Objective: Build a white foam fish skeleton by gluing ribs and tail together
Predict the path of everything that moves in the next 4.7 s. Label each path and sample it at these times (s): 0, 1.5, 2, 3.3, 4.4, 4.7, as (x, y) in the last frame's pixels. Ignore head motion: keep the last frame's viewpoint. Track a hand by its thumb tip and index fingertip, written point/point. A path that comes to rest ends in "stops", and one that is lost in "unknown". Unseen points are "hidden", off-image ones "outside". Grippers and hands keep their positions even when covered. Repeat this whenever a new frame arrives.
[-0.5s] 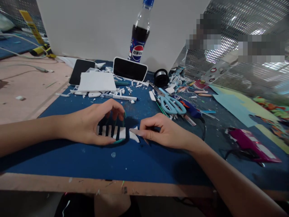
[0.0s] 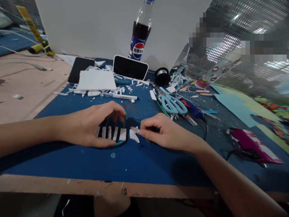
left hand: (114, 139)/(124, 118) (117, 140)/(124, 121) (117, 141)/(125, 121) (114, 142)/(123, 137) (113, 143)/(122, 122) (113, 142)/(122, 123)
right hand: (137, 132)/(149, 141) (141, 133)/(152, 139) (140, 134)/(147, 139) (140, 134)/(146, 137) (142, 138)/(137, 116) (140, 145)/(133, 125)

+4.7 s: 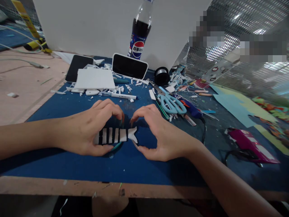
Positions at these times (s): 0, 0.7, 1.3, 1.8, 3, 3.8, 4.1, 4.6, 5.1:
left hand: (111, 142)/(120, 123) (111, 142)/(121, 123) (107, 148)/(121, 123) (107, 145)/(119, 125) (107, 144)/(119, 125) (107, 144)/(119, 125) (107, 144)/(119, 126) (106, 144)/(119, 126) (108, 143)/(119, 122)
right hand: (139, 145)/(131, 125) (140, 145)/(132, 126) (135, 145)/(130, 119) (132, 146)/(127, 124) (140, 145)/(131, 123) (140, 144)/(131, 125) (141, 145)/(132, 125) (140, 145)/(132, 124) (151, 136)/(140, 121)

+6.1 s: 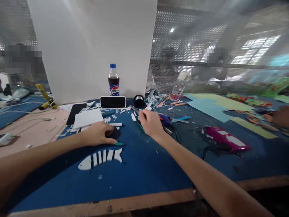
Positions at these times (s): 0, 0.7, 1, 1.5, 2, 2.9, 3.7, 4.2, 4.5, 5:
green craft knife: (129, 128) (129, 128) (129, 128) (129, 128) (129, 128) (129, 128) (132, 121) (130, 114) (120, 119) (112, 121)
left hand: (117, 142)/(105, 137) (119, 138)/(109, 138) (118, 139)/(114, 139) (117, 136)/(114, 138) (115, 137)/(110, 141) (112, 138)/(110, 140) (117, 136)/(110, 139) (112, 123)/(107, 132) (99, 114)/(100, 125) (110, 122)/(111, 122)
right hand: (140, 111)/(143, 119) (138, 123)/(141, 119) (139, 125)/(141, 120) (139, 125)/(141, 122) (142, 126)/(141, 123) (142, 127)/(142, 123) (141, 128)/(144, 127) (139, 121)/(141, 121) (127, 125)/(134, 123) (124, 130)/(130, 127)

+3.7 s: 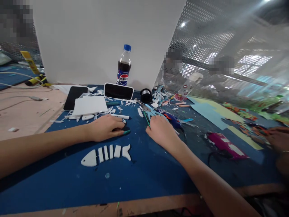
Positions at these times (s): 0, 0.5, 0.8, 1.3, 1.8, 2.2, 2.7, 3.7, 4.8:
green craft knife: (147, 119) (150, 111) (144, 116) (139, 119) (129, 123) (130, 128) (130, 132) (131, 134) (101, 125)
left hand: (125, 131)/(116, 134) (122, 117)/(115, 125) (110, 105)/(109, 117) (119, 116)/(120, 115) (129, 120)/(123, 123) (129, 121)/(124, 124) (129, 121)/(125, 122) (131, 121)/(125, 124) (124, 116)/(125, 112)
right hand: (149, 126)/(152, 125) (150, 118)/(152, 119) (138, 122)/(146, 120) (136, 127)/(143, 125) (130, 133)/(136, 135) (137, 126)/(137, 139) (132, 130)/(135, 142) (137, 124)/(138, 140) (139, 108)/(115, 130)

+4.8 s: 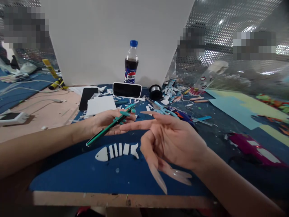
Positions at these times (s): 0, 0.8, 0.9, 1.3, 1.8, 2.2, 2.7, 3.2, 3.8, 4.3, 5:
green craft knife: (110, 127) (149, 125) (149, 125) (151, 128) (146, 135) (147, 137) (146, 137) (145, 138) (141, 136) stops
left hand: (131, 118)/(132, 114) (123, 123)/(125, 109) (123, 122)/(123, 114) (122, 118)/(123, 117) stops
right hand: (144, 113)/(121, 134) (147, 127)/(149, 131) (148, 129)/(150, 132) (147, 132)/(149, 129) (149, 133)/(153, 134) (150, 138)/(152, 140) (150, 139)/(150, 139) (148, 140)/(149, 140) (147, 139)/(145, 138) (152, 142)/(145, 140) (145, 139)/(146, 141)

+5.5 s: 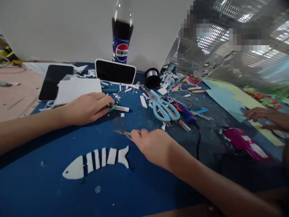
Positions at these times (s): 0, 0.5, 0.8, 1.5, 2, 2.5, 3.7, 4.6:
green craft knife: (130, 134) (131, 136) (133, 137) (136, 140) (133, 137) (136, 140) (148, 116) (150, 115)
left hand: (109, 109)/(111, 108) (108, 109)/(110, 108) (109, 109)/(111, 107) (108, 109)/(111, 107) (109, 109)/(111, 107) (109, 108)/(110, 106) (121, 131)/(123, 126) (116, 130)/(121, 127)
right hand: (136, 139)/(139, 141) (137, 139)/(140, 142) (140, 140)/(141, 142) (145, 142)/(139, 141) (145, 143)/(139, 141) (146, 145)/(142, 143) (150, 118)/(151, 119) (152, 116)/(152, 117)

